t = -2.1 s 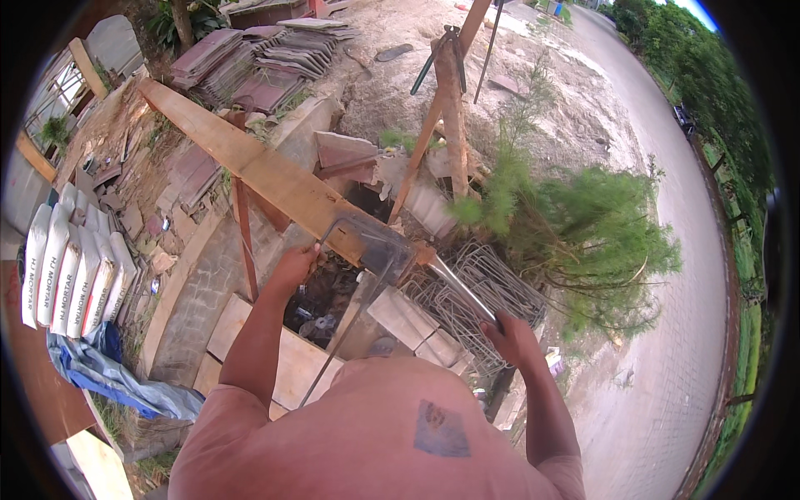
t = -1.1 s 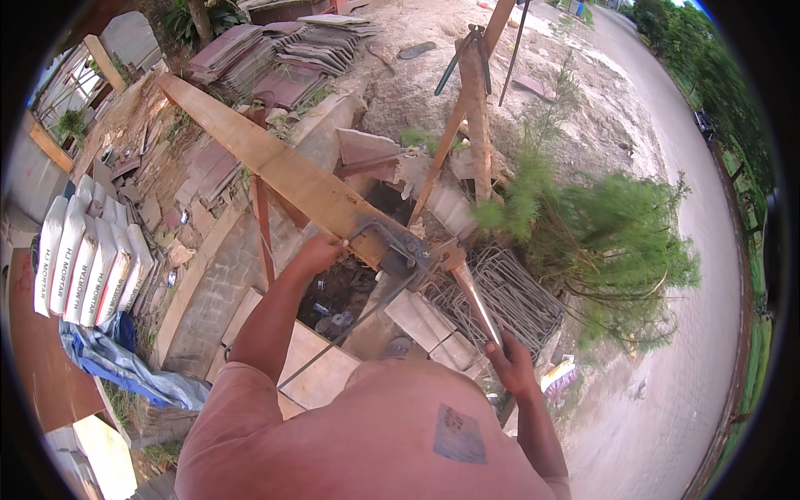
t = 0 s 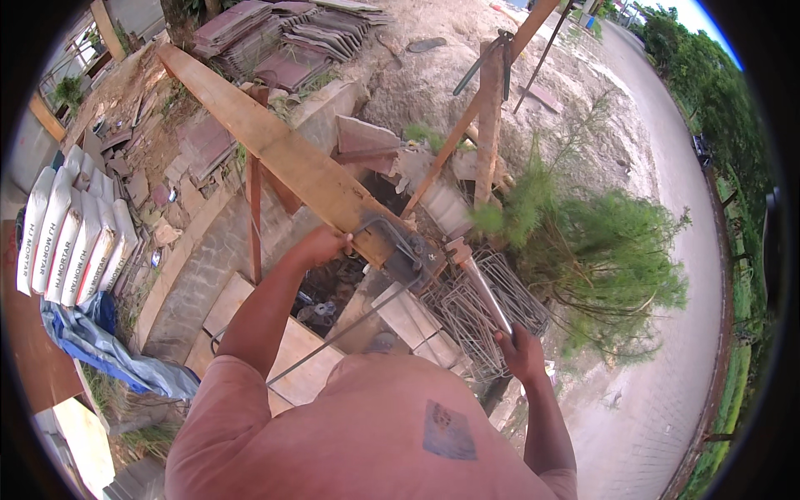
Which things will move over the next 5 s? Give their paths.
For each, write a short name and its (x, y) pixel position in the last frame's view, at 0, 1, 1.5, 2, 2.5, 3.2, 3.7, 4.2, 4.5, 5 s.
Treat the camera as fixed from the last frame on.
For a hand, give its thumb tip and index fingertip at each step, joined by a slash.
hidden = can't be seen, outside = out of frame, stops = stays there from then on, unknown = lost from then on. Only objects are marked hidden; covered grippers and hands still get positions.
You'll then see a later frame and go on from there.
chrome-handled rebar bending wrench: (485, 294) (506, 292) (506, 253) (504, 256) (481, 233) (464, 322) (472, 305) (445, 329) (451, 316) (491, 345)
steel rebar bent into a stirrup: (340, 334) (347, 338) (349, 347) (343, 346) (293, 318) (294, 314) (311, 317) (322, 314) (326, 297) (292, 308)
left hand: (352, 235)/(347, 251) (354, 239)/(350, 255) (354, 242)/(351, 258) (352, 241)/(345, 257) (260, 281)/(253, 282) (265, 274)/(262, 279) (487, 358)/(509, 338) (447, 382)/(470, 372) (309, 271)/(296, 252) (284, 358)/(269, 359)
right hand: (497, 334)/(510, 340) (519, 299)/(526, 295) (518, 251)/(517, 245) (539, 242)/(541, 238) (529, 227)/(531, 225) (494, 363)/(508, 363) (508, 361)/(519, 362) (464, 395)/(472, 392) (460, 374)/(471, 371) (487, 396)/(490, 396)

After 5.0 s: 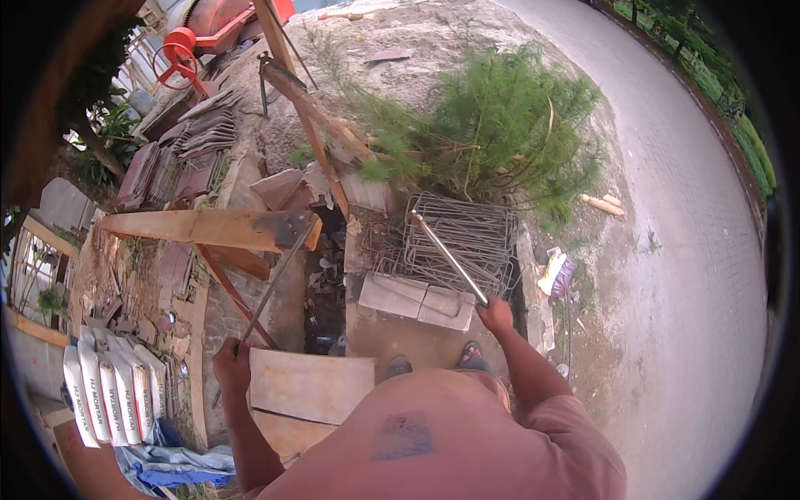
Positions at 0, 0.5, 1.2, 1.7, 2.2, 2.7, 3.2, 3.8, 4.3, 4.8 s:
chrome-handled rebar bending wrench: (452, 261) (543, 396) (547, 380) (559, 382) (537, 377) (480, 289) (316, 200) (214, 216) (210, 230) (215, 229)
steel rebar bent into a stirrup: (260, 312) (396, 345) (417, 295) (447, 232) (463, 242) hidden hidden hidden hidden hidden
long steel rebar rod: hidden hidden hidden hidden hidden hidden hidden hidden (222, 282) (201, 278)
left hand: (248, 336)/(243, 345) (391, 336)/(377, 339) (421, 269)/(424, 276) (441, 219)/(453, 220) (381, 335)/(375, 339) (365, 413)/(365, 418) (315, 343)/(318, 350) (315, 325)/(317, 331) (269, 311)/(277, 317) (234, 310)/(243, 314)
right hand: (481, 308)/(488, 307) (546, 417)/(549, 418) (549, 409)/(554, 416) (563, 411)/(568, 416) (540, 404)/(544, 406) (506, 310)/(515, 305) (354, 226)/(357, 216) (243, 227)/(234, 206) (236, 230)/(229, 208) (241, 229)/(240, 211)

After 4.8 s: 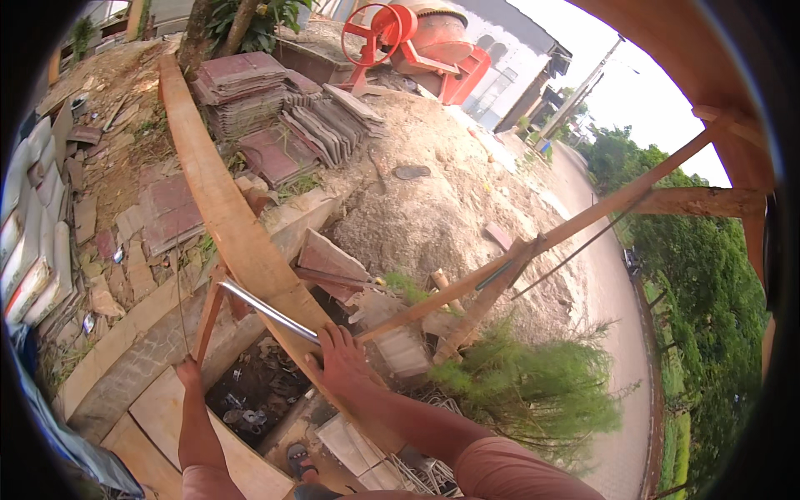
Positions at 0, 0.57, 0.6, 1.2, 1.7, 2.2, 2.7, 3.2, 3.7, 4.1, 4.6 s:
chrome-handled rebar bending wrench: (272, 312) (278, 309) (280, 309) (274, 299) (277, 294) (355, 387) (445, 474) outside outside outside outside
long steel rebar rod: (178, 278) (150, 345) (152, 347) (194, 307) (205, 306) (337, 387) (391, 427) (396, 422) (388, 414) (390, 416) (390, 434)
left hand: (189, 352)/(195, 363) (237, 490)/(250, 497) (237, 494)/outside (250, 467)/(264, 472) (280, 466)/(293, 473) (408, 469)/(403, 477) outside (364, 378)/(342, 358) (367, 365)/(344, 341) (366, 365)/(342, 342) (355, 360)/(332, 337)
right hand: (312, 356)/(324, 330) (316, 345)/(326, 324) (317, 345)/(326, 325) (314, 333)/(322, 316) (317, 321)/(321, 314) (370, 439)/(372, 433) outside/(476, 493) outside outside outside outside

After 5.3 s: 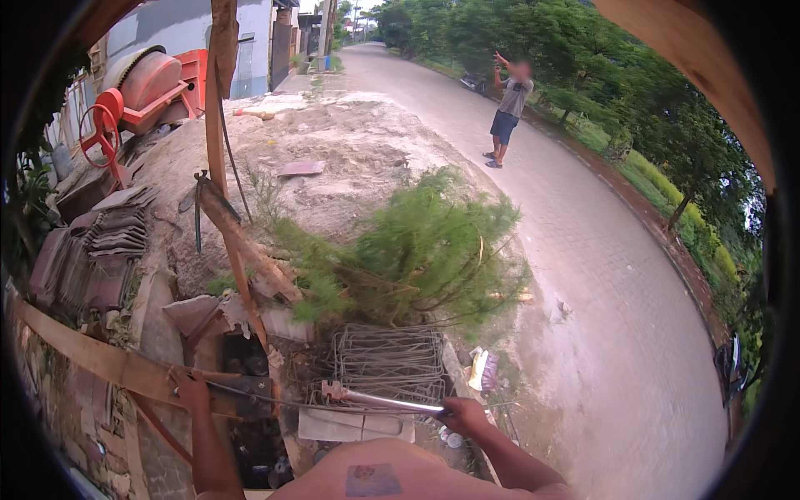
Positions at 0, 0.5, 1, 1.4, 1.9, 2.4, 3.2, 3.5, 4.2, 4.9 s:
chrome-handled rebar bending wrench: (395, 403) (377, 380) (381, 389) (390, 376) (364, 350) (365, 365) (357, 399) (357, 399) (366, 376) (342, 372)
long steel rebar rod: (285, 403) (286, 403) (288, 402) (272, 384) (270, 383) (280, 390) (276, 407) (275, 408) (275, 394) (266, 387)
right hand: (434, 417)/(443, 411) (408, 412)/(418, 406) (410, 416)/(422, 414) (432, 405)/(436, 404) (416, 394)/(420, 391) (412, 394)/(417, 386) (396, 405)/(411, 398) (398, 401)/(409, 394) (410, 384)/(422, 378) (390, 379)/(388, 366)

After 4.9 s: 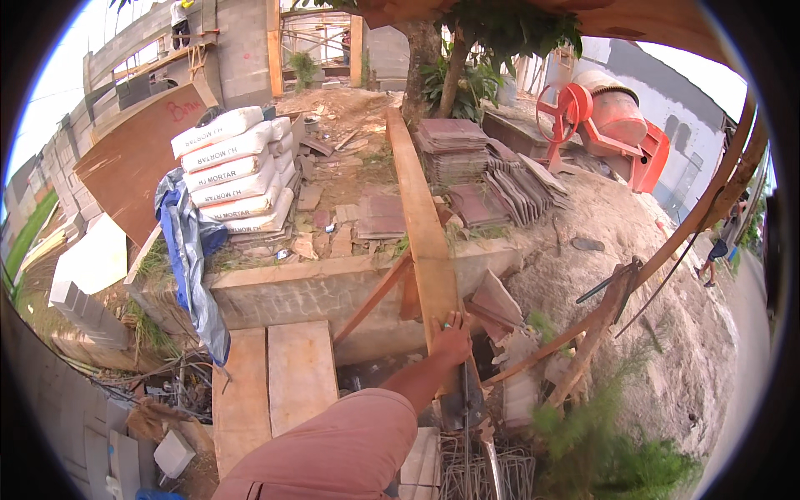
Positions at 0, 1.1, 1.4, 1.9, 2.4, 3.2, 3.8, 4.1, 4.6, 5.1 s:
chrome-handled rebar bending wrench: (496, 475) (476, 485) (475, 489) (475, 486) (481, 483) (502, 477) (510, 467) (519, 465) (528, 435) (526, 438)
long steel rebar rod: (466, 406) (453, 417) (454, 416) (456, 415) (459, 416) (460, 424) (460, 431) (461, 431) (458, 424) (456, 426)
right hand: outside outside outside outside outside outside (524, 498)/outside (542, 478)/(550, 478) (555, 439)/(557, 432) (562, 443)/(567, 440)

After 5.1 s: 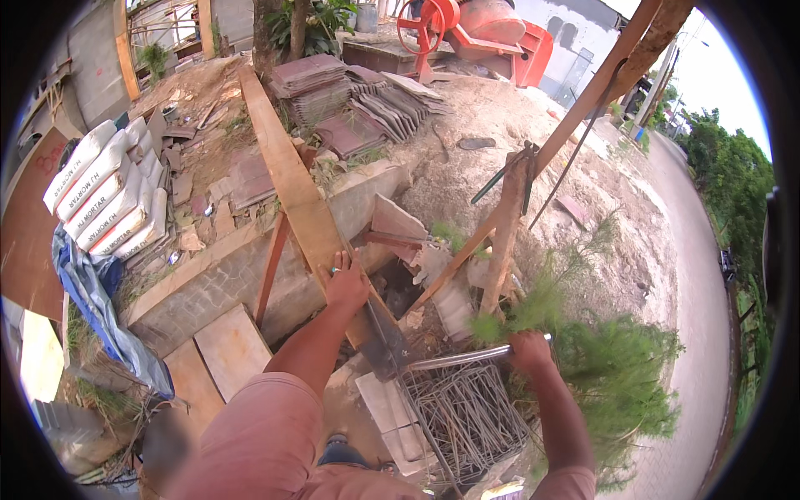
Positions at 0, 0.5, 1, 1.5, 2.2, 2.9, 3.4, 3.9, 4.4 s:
chrome-handled rebar bending wrench: (472, 356) (474, 358) (463, 330) (466, 326) (455, 387) (449, 388) (397, 427) (433, 401) (535, 402)
long steel rebar rod: (395, 367) (400, 371) (403, 394) (417, 429) (343, 410) (351, 392) (328, 347) (325, 362) (285, 318)
left hand: (361, 276)/(354, 249) (363, 271)/(354, 245) (397, 459)/(408, 449) outside (281, 482)/(276, 490) (266, 490)/(259, 491) (202, 351)/(197, 351) (280, 396)/(276, 388) (234, 376)/(232, 376)
right hand: (513, 350)/(516, 346) (530, 346)/(533, 345) (519, 335)/(520, 332) (519, 336)/(525, 332) (484, 420)/(505, 420) (478, 427)/(500, 432) (389, 480)/(401, 490) (431, 449)/(446, 452) (483, 438)/(497, 432)

